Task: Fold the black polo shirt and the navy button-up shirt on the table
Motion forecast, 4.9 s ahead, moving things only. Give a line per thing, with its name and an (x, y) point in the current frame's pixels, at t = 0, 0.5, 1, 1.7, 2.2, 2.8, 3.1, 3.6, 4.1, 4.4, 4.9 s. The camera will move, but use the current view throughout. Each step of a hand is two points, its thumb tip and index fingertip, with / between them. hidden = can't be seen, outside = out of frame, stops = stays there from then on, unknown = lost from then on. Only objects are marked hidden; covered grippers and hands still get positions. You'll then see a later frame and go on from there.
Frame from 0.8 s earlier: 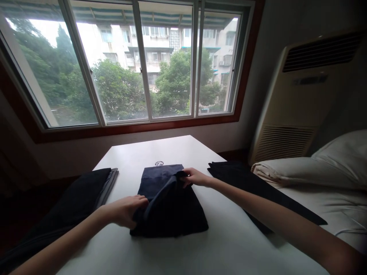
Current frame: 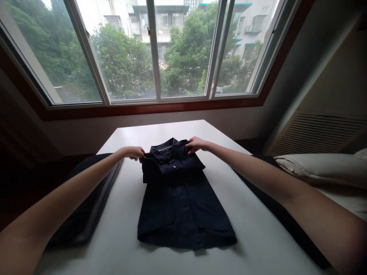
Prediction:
navy button-up shirt: (179, 195) (175, 170) (176, 170) (176, 186) (175, 195) (177, 200) (177, 200) (179, 203) (177, 189) stops
left hand: (147, 160)/(145, 158) (162, 126)/(156, 119) (169, 162)/(167, 155) (170, 235)/(167, 209) (162, 231)/(161, 227) (154, 230)/(166, 218) (155, 230)/(166, 222) (151, 229)/(160, 221) (117, 212)/(118, 207) (128, 208)/(125, 199) (124, 212)/(130, 207)
right hand: (183, 148)/(187, 147) (178, 128)/(183, 115) (181, 160)/(180, 153) (205, 225)/(198, 202) (204, 239)/(197, 215) (206, 237)/(196, 220) (211, 234)/(197, 220) (224, 225)/(207, 218) (235, 203)/(234, 202) (229, 203)/(234, 204) (236, 201)/(231, 198)

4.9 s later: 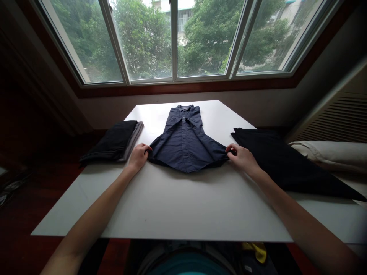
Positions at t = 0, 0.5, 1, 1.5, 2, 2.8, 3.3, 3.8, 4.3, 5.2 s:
left hand: (148, 151)/(152, 150) (141, 150)/(143, 152) (142, 162)/(143, 165) (152, 152)/(149, 149) (144, 150)/(145, 149) (176, 169)/(176, 166) (188, 181)/(188, 181) (187, 181)/(187, 181) (189, 184)/(189, 182) (150, 152)/(149, 147)
right hand: (230, 153)/(227, 152) (237, 153)/(235, 153) (244, 152)/(242, 154) (236, 150)/(237, 147) (243, 153)/(238, 148) (208, 184)/(203, 174) (200, 170)/(201, 172) (194, 180)/(198, 184) (197, 173)/(200, 177) (220, 153)/(221, 146)

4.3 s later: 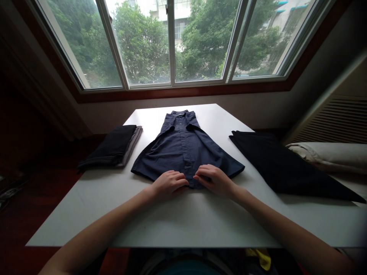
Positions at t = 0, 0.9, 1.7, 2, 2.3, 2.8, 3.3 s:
navy button-up shirt: (183, 148) (184, 151) (183, 152) (183, 152) (183, 152) (183, 152) (184, 160)
left hand: (187, 189)/(188, 187) (149, 157)/(148, 151) (149, 157)/(148, 151) (149, 157)/(148, 151) (149, 156)/(149, 151) (147, 154)/(148, 151) (138, 158)/(143, 156)
right hand: (196, 177)/(198, 181) (218, 156)/(219, 150) (218, 157)/(219, 152) (218, 157)/(219, 151) (218, 157)/(218, 152) (222, 154)/(220, 153) (232, 152)/(227, 151)

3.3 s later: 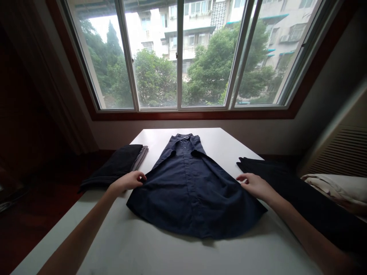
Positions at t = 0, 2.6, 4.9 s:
navy button-up shirt: (188, 186) (188, 173) (193, 174)
left hand: (141, 180)/(147, 178) (163, 133)/(162, 132) unknown

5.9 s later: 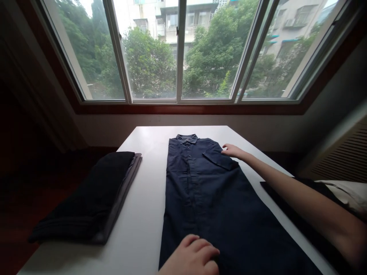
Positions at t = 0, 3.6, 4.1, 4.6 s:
navy button-up shirt: (209, 199) hidden hidden outside

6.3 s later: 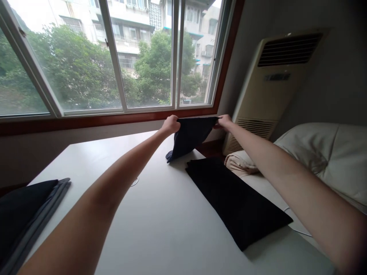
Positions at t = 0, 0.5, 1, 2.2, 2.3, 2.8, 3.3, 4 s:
navy button-up shirt: (190, 136) (236, 176) (215, 187) (201, 179) stops
left hand: (177, 126)/(179, 126) (229, 198)/(227, 198) outside/(198, 248) (82, 233)/(91, 218) (82, 234)/(92, 218) (83, 236)/(92, 217) (82, 238)/(91, 221) (73, 236)/(84, 223)

